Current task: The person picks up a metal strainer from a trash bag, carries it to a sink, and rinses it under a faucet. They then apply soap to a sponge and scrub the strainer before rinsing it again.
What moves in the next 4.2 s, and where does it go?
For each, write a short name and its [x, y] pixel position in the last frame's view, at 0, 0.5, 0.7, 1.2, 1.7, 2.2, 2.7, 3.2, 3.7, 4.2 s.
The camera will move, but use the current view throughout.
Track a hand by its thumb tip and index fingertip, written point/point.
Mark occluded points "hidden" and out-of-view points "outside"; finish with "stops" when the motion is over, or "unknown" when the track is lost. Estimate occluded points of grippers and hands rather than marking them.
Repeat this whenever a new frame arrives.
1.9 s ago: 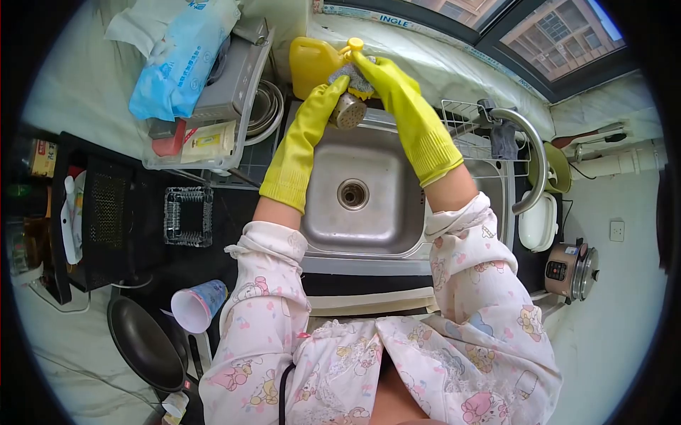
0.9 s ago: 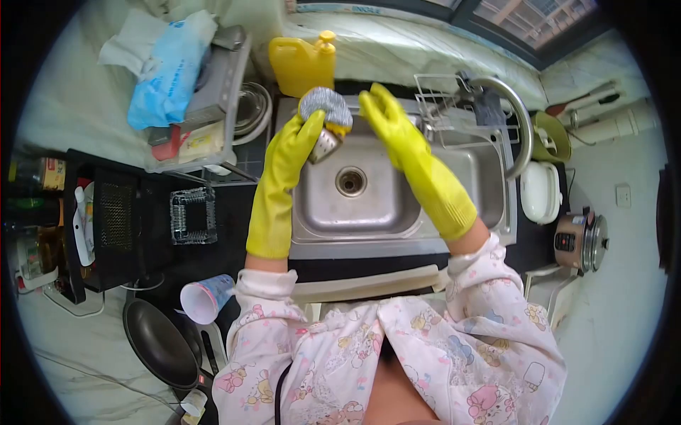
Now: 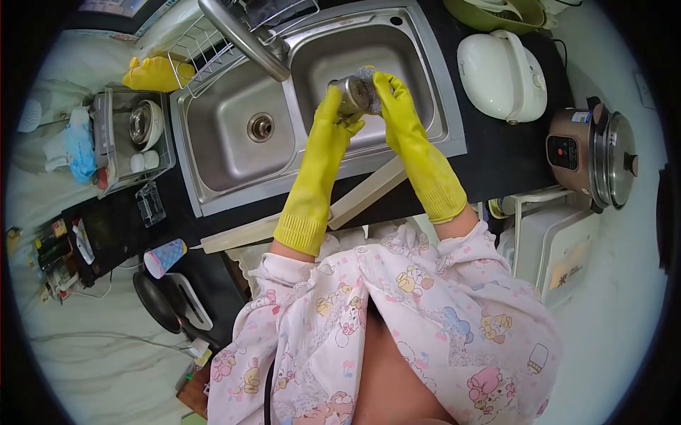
metal sink strainer: [349, 97] [359, 91] [353, 105] [354, 105] [352, 123] [345, 114] [339, 102] [353, 86] [349, 92] [363, 94]
yellow and gray scrub sponge: [369, 87] [364, 69] [345, 80] [347, 83] [350, 86] [352, 89] [370, 95] [381, 87] [368, 95] [369, 72]
left hand: [332, 94]/[344, 93] [343, 91]/[351, 94] [342, 88]/[351, 93] [344, 79]/[346, 87] [342, 94]/[342, 99] [315, 96]/[333, 94] [313, 96]/[328, 94] [330, 86]/[342, 84] [333, 90]/[346, 89] [340, 93]/[356, 93]
right hand: [378, 75]/[370, 77] [370, 60]/[357, 63] [356, 75]/[352, 70] [358, 77]/[350, 74] [356, 97]/[348, 92] [356, 89]/[347, 90] [366, 81]/[352, 86] [389, 85]/[376, 74] [376, 79]/[363, 65] [371, 64]/[363, 50]

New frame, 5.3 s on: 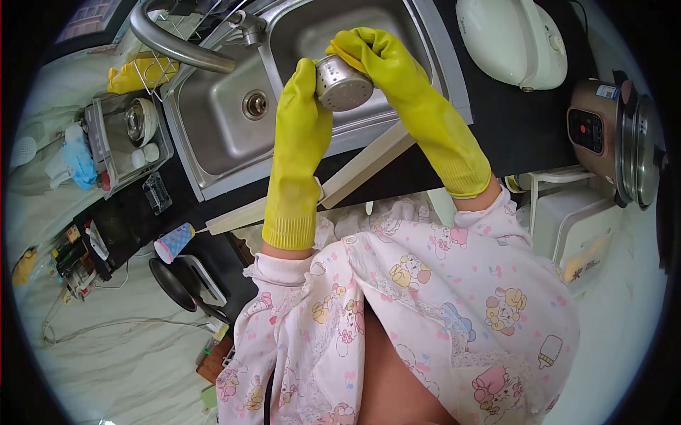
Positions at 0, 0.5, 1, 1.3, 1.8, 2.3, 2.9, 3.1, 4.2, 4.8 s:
metal sink strainer: [343, 83] [334, 90] [333, 107] [328, 94] [328, 78] [350, 65] [316, 71] [343, 93] [336, 80] [322, 71]
yellow and gray scrub sponge: [346, 55] [357, 73] [360, 92] [359, 78] [362, 55] [364, 78] [356, 63] [354, 53] [366, 56] [328, 45]
left hand: [322, 92]/[316, 62] [319, 90]/[312, 54] [318, 63]/[320, 67] [325, 81]/[318, 61] [299, 64]/[307, 60] [316, 58]/[328, 46] [270, 44]/[298, 45] [322, 49]/[328, 57] [301, 50]/[323, 47] [285, 54]/[312, 48]
right hand: [347, 42]/[333, 50] [338, 55]/[331, 65] [341, 82]/[335, 76] [345, 74]/[343, 78] [368, 37]/[353, 44] [358, 42]/[342, 32] [344, 44]/[325, 41] [339, 54]/[335, 52] [354, 36]/[337, 39] [331, 35]/[316, 23]

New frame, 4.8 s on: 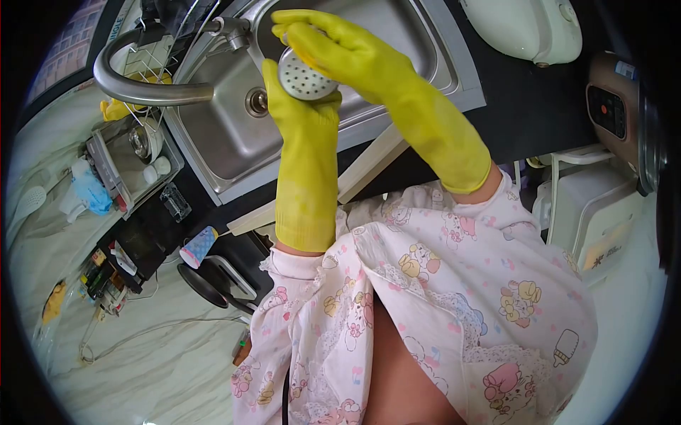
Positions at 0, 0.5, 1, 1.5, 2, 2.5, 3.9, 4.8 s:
metal sink strainer: [308, 73] [290, 72] [304, 70] [308, 69] [307, 80] [321, 86] [305, 88] [304, 83]
yellow and gray scrub sponge: [301, 48] [355, 51] [315, 41] [334, 56] [316, 67] [306, 82] [312, 67] [313, 63]
left hand: [262, 63]/[293, 49] [282, 64]/[305, 50] [273, 66]/[302, 42] [299, 58]/[321, 48] [262, 70]/[309, 58] [278, 72]/[318, 60] [267, 84]/[300, 60] [288, 62]/[311, 73]
right hand: [301, 37]/[283, 25] [360, 26]/[340, 29] [315, 35]/[313, 32] [328, 31]/[332, 30] [336, 81]/[328, 69] [345, 41]/[297, 22] [317, 120]/[307, 92] [342, 84]/[315, 88]

